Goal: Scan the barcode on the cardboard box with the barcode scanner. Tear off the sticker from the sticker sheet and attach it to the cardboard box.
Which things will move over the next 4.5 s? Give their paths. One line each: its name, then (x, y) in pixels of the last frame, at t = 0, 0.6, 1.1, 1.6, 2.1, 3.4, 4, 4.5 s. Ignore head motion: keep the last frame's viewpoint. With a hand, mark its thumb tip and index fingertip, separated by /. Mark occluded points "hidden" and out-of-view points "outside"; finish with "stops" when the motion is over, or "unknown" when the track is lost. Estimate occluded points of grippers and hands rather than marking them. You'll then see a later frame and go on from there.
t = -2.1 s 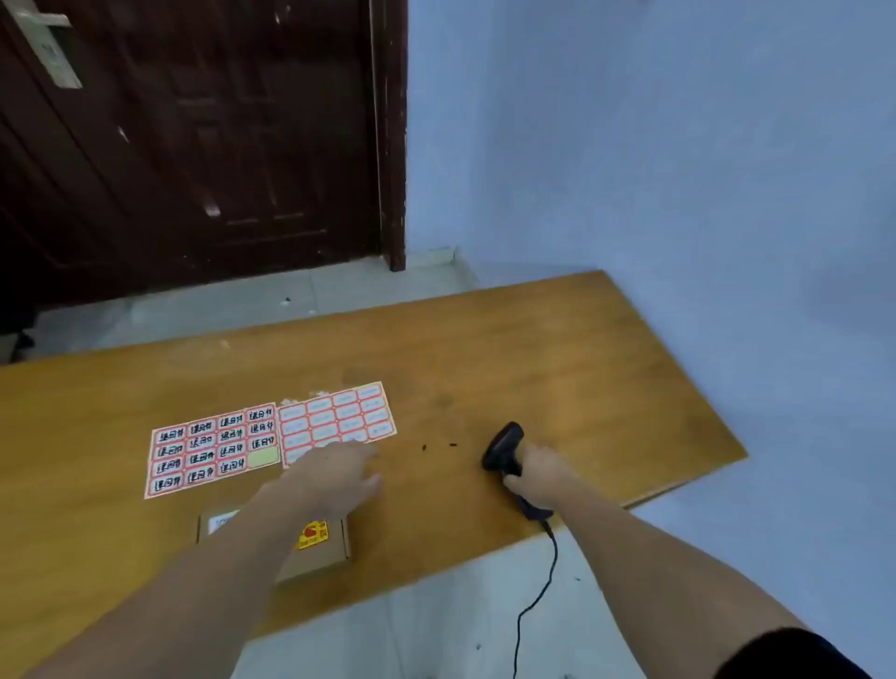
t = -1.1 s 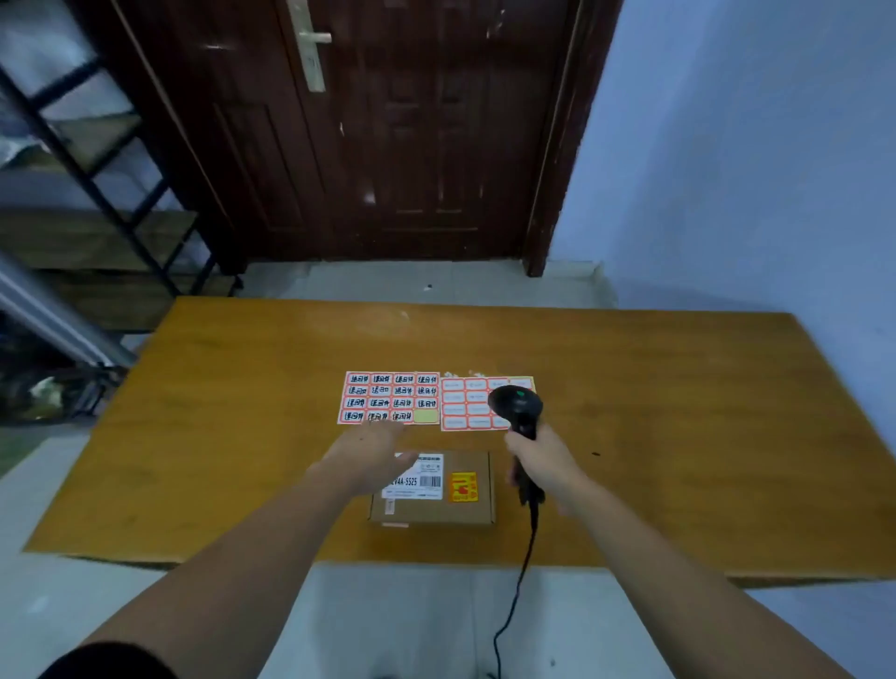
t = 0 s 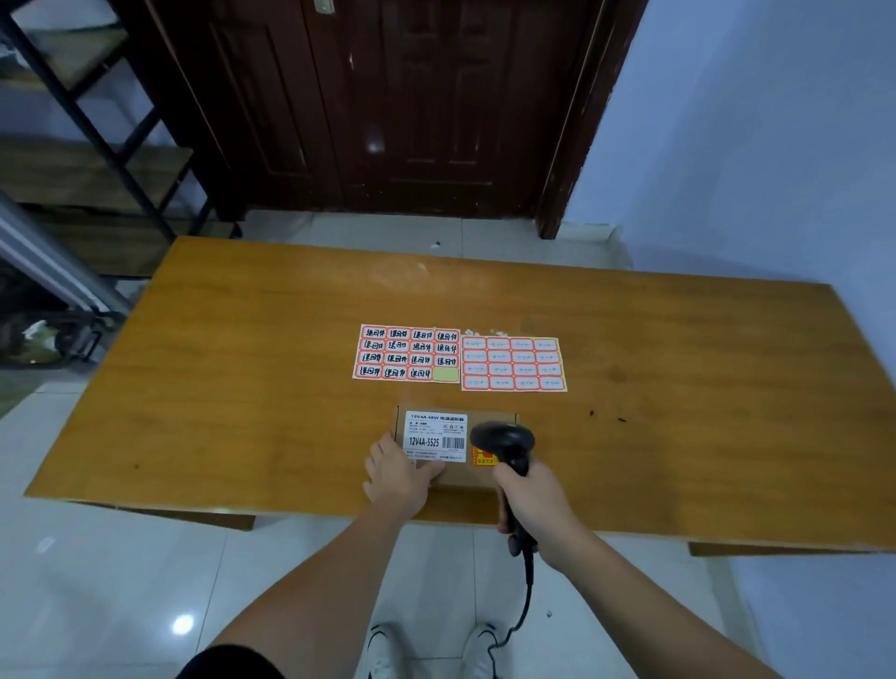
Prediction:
black barcode scanner: (511, 476) (495, 489) (537, 444) (632, 453) (636, 448) (631, 442) stops
left hand: (442, 461)/(386, 435) (440, 462)/(386, 436) (440, 461)/(388, 442) (441, 460)/(387, 437) (439, 460)/(386, 435) (406, 370)/(403, 351) (409, 375)/(406, 352) (404, 362)/(400, 389)
right hand: (497, 477)/(500, 493) (480, 492)/(483, 513) (523, 443)/(524, 449) (611, 458)/(634, 460) (615, 454)/(648, 447) (432, 374)/(432, 358) (432, 374)/(434, 372) (425, 355)/(427, 352)

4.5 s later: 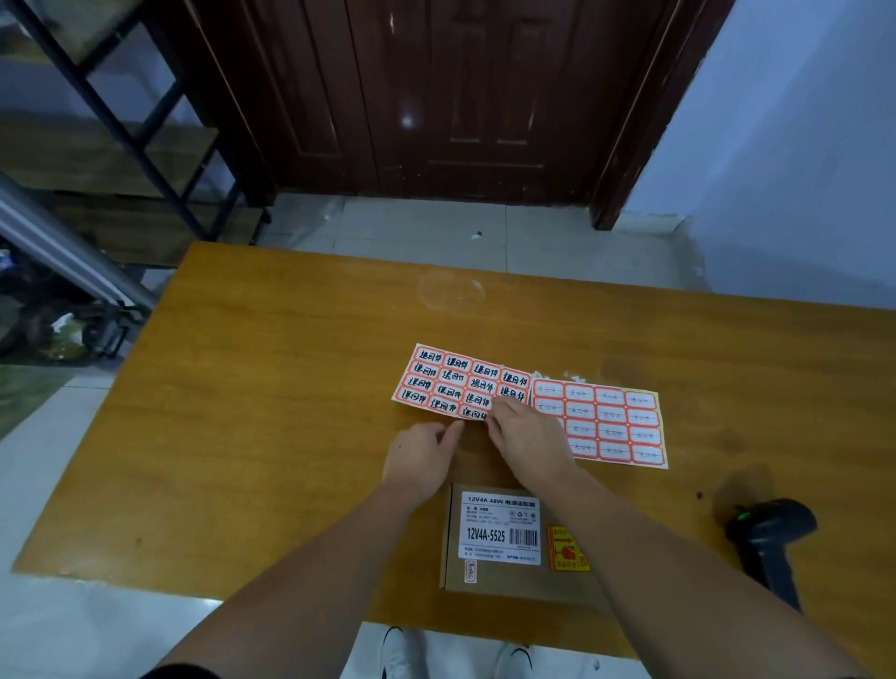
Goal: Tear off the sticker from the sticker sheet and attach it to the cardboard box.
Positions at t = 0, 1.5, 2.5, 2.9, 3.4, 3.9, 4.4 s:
sticker sheet with bold black writing: (463, 386) (441, 378) (441, 374) (447, 371) (448, 386) stops
red-bordered white sticker: (475, 414) (467, 411) (471, 422) (480, 407) (522, 410) (513, 434) (572, 483)
left hand: (459, 420)/(454, 453) (460, 418)/(467, 414) (459, 427)/(465, 420) (442, 418)/(450, 415) (451, 422)/(454, 452) (499, 435)/(509, 453) (558, 470)/(555, 488)
right hand: (487, 412)/(488, 405) (466, 424)/(466, 406) (470, 420)/(471, 429) (494, 398)/(487, 406) (524, 400)/(521, 415) (516, 450)/(517, 443) (585, 465)/(582, 467)

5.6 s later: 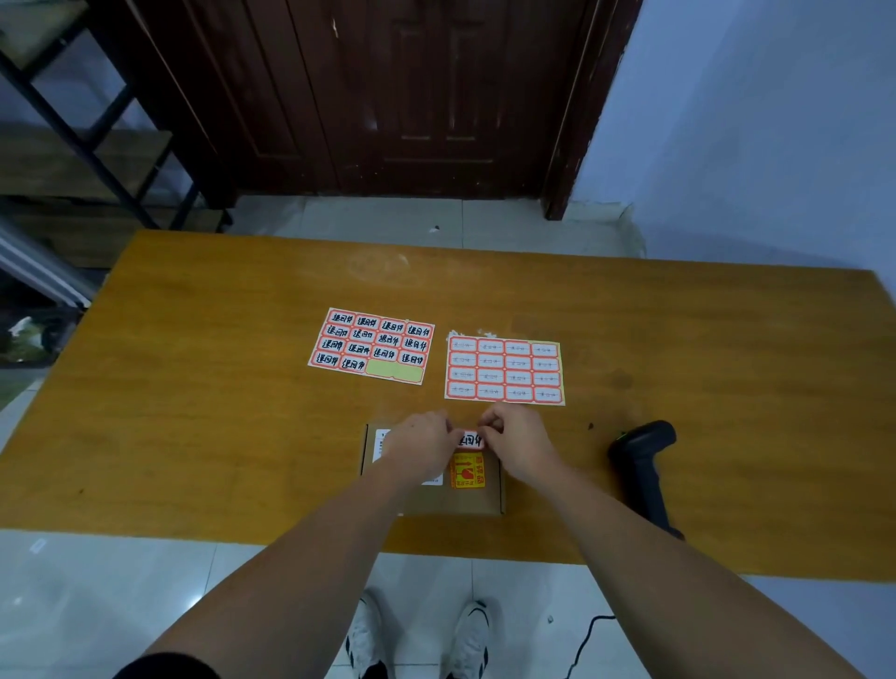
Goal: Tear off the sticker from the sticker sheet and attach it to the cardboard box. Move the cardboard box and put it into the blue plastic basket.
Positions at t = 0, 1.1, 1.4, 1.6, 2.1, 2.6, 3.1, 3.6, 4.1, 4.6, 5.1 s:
cardboard box: (437, 472) (437, 472) (437, 472) (437, 472) (437, 472) (437, 472) (437, 472) (433, 466) (432, 454) (411, 313) (285, 162)
red-bordered white sticker: (470, 440) (468, 441) (466, 441) (468, 440) (466, 439) (467, 441) (468, 439) (469, 438) (470, 424) (476, 262) (379, 37)
left hand: (461, 426)/(446, 433) (459, 430)/(434, 428) (460, 424)/(436, 423) (455, 424)/(437, 424) (469, 438)/(436, 426) (461, 429)/(439, 426) (437, 419)/(428, 413) (382, 445)/(369, 445) (378, 437)/(362, 429) (316, 273)/(300, 268) (69, 64)/(128, 86)
right hand: (482, 426)/(479, 429) (477, 425)/(484, 426) (460, 426)/(485, 425) (469, 427)/(487, 426) (468, 434)/(485, 422) (476, 433)/(486, 423) (489, 428)/(505, 412) (487, 458)/(497, 455) (484, 441)/(501, 440) (496, 291)/(516, 260) (440, 84)/(408, 86)

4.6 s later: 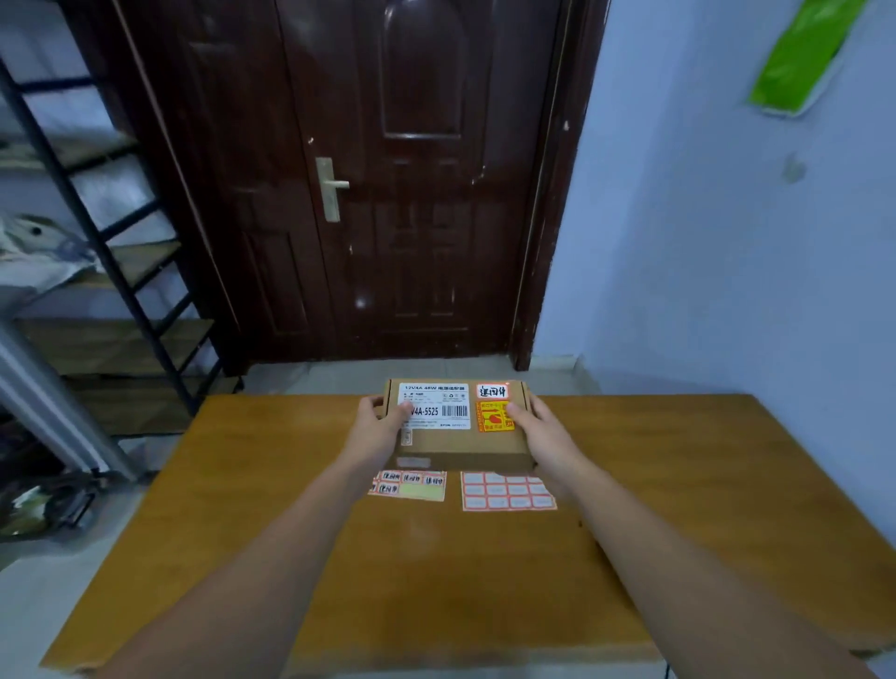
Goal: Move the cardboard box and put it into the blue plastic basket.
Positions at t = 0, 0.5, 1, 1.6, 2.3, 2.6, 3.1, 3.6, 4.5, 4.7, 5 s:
cardboard box: (456, 423) (423, 351) (218, 373) outside outside outside outside outside outside outside outside
red-bordered white sticker: (493, 391) (466, 311) (257, 312) outside outside outside outside outside outside outside outside
left hand: (407, 401)/(391, 400) (359, 324)/(375, 329) (105, 366)/(133, 364) outside outside unknown
right hand: (506, 405)/(513, 389) (484, 321)/(471, 321) (289, 320)/(268, 323) outside outside outside outside outside outside outside outside

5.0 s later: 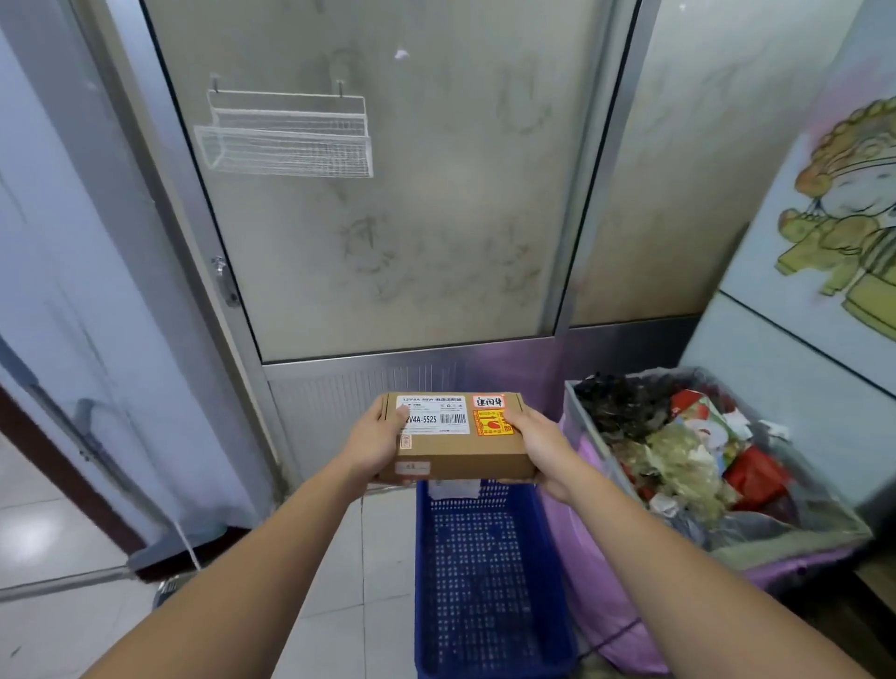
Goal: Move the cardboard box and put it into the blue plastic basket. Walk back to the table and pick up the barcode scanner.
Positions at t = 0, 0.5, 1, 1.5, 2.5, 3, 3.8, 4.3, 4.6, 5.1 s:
cardboard box: (454, 434) (443, 345) (455, 355) (476, 425) (464, 521) (452, 524) (454, 518) (454, 518) hidden hidden
red-bordered white sticker: (489, 400) (474, 327) (484, 344) (496, 414) (478, 511) (465, 515) (459, 499) (459, 499) hidden hidden
left hand: (404, 402)/(410, 406) (408, 317)/(414, 320) (431, 329)/(429, 336) (456, 410)/(450, 415) (448, 520)/(437, 518) unknown
right hand: (504, 409)/(495, 408) (479, 332)/(476, 333) (488, 348)/(500, 361) (494, 428)/(499, 427) (478, 524)/(485, 524) (468, 529)/(482, 526) (480, 487)/(490, 484) (485, 334)/(502, 324) (482, 239)/(505, 221) (531, 227)/(574, 207)

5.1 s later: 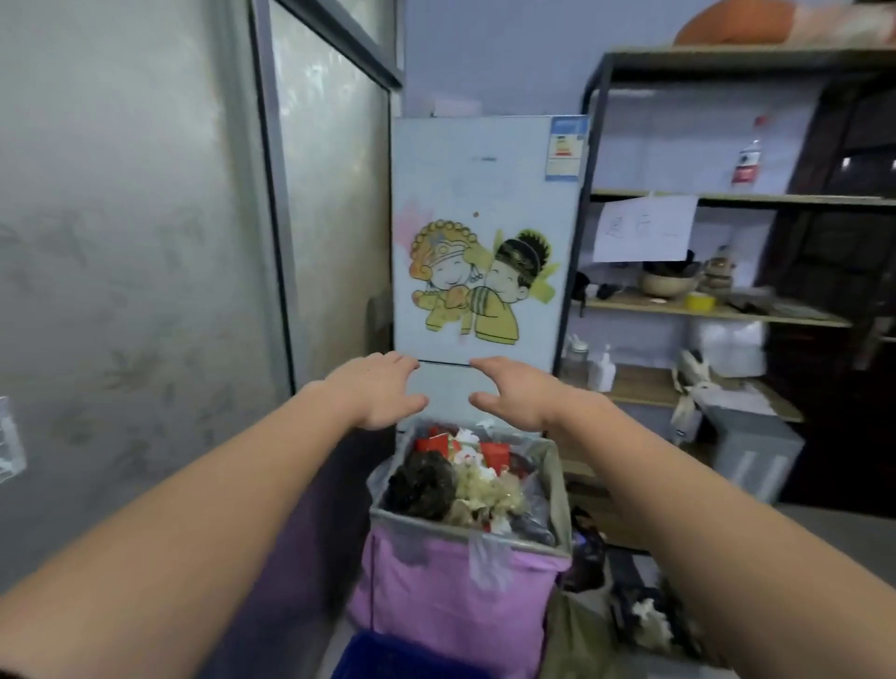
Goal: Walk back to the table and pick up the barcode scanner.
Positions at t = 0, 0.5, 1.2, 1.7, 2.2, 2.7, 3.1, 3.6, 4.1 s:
left hand: (422, 396)/(410, 357) outside unknown
right hand: (467, 394)/(470, 357) outside unknown

